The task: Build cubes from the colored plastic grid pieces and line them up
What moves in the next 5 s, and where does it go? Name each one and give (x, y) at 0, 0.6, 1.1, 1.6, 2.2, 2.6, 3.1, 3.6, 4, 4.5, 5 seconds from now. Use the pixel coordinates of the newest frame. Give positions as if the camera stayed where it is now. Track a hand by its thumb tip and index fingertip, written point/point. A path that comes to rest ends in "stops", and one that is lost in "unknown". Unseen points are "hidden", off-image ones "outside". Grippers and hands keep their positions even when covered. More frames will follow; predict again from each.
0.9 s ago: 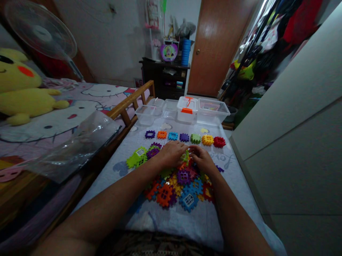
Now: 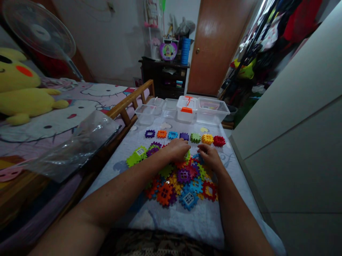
lime green window grid piece: (187, 155) (184, 148) (136, 136) stops
left hand: (184, 160)/(187, 153) (184, 157)/(184, 148) (136, 141)/(138, 134) (137, 139)/(141, 135) (136, 138)/(143, 131) (142, 141)/(146, 129) (157, 162)/(162, 150) (160, 163)/(168, 152) (164, 161)/(169, 149) (168, 157)/(173, 149) (164, 176)/(175, 167)
right hand: (200, 151)/(196, 148) (199, 152)/(196, 148) (198, 152)/(195, 149) (199, 153)/(196, 150) (198, 153)/(195, 149) (194, 154)/(190, 150) (187, 158)/(185, 157) (196, 156)/(195, 155) (194, 157)/(193, 148) (193, 155)/(193, 145) (193, 156)/(193, 148)

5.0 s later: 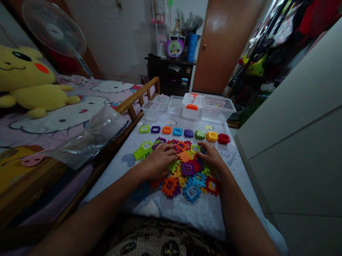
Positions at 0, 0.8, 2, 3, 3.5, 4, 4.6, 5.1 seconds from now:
lime green grid piece: (173, 165) (177, 165) (187, 148) (187, 150) (188, 150) (190, 150) (144, 126) (146, 127)
left hand: (168, 170)/(180, 162) (173, 170)/(182, 163) (178, 150)/(181, 144) (184, 154)/(189, 146) (185, 155)/(189, 146) (188, 155)/(189, 148) (141, 132)/(145, 123) (141, 134)/(146, 125)
right hand: (198, 153)/(197, 145) (196, 154)/(195, 145) (192, 151)/(194, 143) (188, 156)/(188, 142) (188, 156)/(190, 139) (190, 155)/(196, 134) (199, 147)/(205, 133) (199, 148)/(202, 136)

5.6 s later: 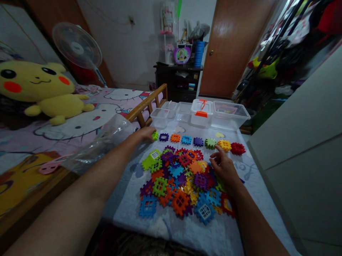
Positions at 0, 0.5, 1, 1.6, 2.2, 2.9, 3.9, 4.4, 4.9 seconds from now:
dark purple frame piece: hidden hidden hidden (175, 158) (198, 165) (200, 164) (186, 158) (185, 162) (192, 163)
left hand: (151, 141)/(156, 135) (152, 142)/(157, 129) (173, 169)/(177, 156) (177, 164)/(178, 160) (198, 169)/(196, 169) (183, 162)/(185, 155) (184, 164)/(187, 154) (186, 169)/(191, 159) (192, 171)/(197, 158)
right hand: (211, 159)/(213, 146) (212, 159)/(213, 146) (211, 160)/(208, 153) (210, 161)/(207, 155) (203, 167)/(201, 166) (205, 164)/(202, 159) (209, 160)/(207, 155) (201, 170)/(200, 161) (202, 172)/(200, 154)

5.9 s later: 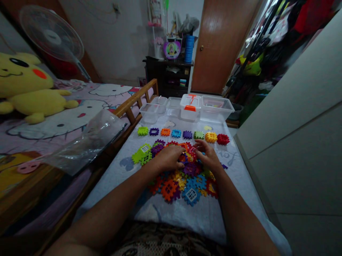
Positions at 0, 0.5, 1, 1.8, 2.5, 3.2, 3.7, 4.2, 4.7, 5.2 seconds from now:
dark purple frame piece: (182, 158) (183, 158) (180, 153) (155, 130) stops
purple window grid piece: (190, 169) (190, 169) (190, 169) (190, 169) (190, 169) (190, 169) (188, 166) (190, 152) (191, 157) (191, 157)
left hand: (182, 166)/(186, 154) (182, 164)/(186, 156) (177, 159)/(183, 151) (151, 135)/(157, 129) (152, 135)/(158, 130) (157, 147)/(155, 139) (155, 147)/(153, 146) (154, 147)/(153, 148) (161, 154)/(156, 149) (162, 151)/(159, 147)
right hand: (195, 151)/(194, 142) (195, 151)/(194, 142) (195, 151)/(194, 142) (197, 150)/(196, 143) (197, 150)/(196, 143) (196, 156)/(195, 155) (188, 175)/(186, 165) (193, 150)/(190, 157) (189, 162)/(188, 151) (189, 163)/(186, 149)

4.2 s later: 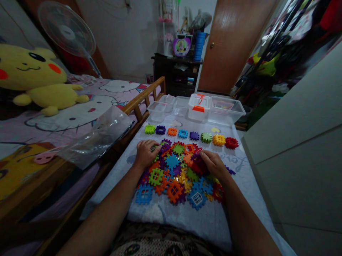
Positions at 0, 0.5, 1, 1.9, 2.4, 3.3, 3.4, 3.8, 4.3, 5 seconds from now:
purple window grid piece: (197, 154) (198, 160) (197, 160) (199, 153) (192, 161) (189, 162) (189, 162) (189, 162) (190, 161) (196, 135)
left hand: (161, 146)/(160, 147) (167, 154)/(162, 149) (168, 151)/(165, 147) (185, 165)/(188, 150) (170, 146)/(167, 135) (163, 146)/(161, 142) stops
right hand: (200, 153)/(197, 160) (195, 165)/(194, 153) (195, 165)/(193, 151) (199, 159)/(199, 146) (191, 167)/(189, 154) (189, 169)/(186, 153) (189, 169)/(186, 153) (187, 168)/(185, 154) (188, 169)/(186, 156) (196, 138)/(197, 131)

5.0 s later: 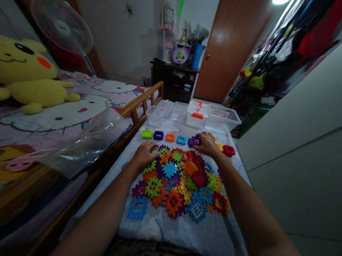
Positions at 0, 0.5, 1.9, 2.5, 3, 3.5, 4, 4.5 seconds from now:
red grid piece: (199, 178) (199, 178) (199, 178) (199, 178) (199, 179) (213, 159) (205, 161) (205, 162)
left hand: (161, 153)/(159, 148) (160, 153)/(159, 148) (158, 151)/(156, 147) (159, 151)/(158, 147) (154, 147)/(154, 146) (159, 151)/(157, 148) stops
right hand: (195, 145)/(196, 138) (192, 146)/(193, 139) (203, 162)/(202, 155) (204, 168)/(206, 166) (203, 175)/(203, 176) (213, 158)/(216, 160) (204, 167)/(205, 156) (208, 170)/(205, 155)

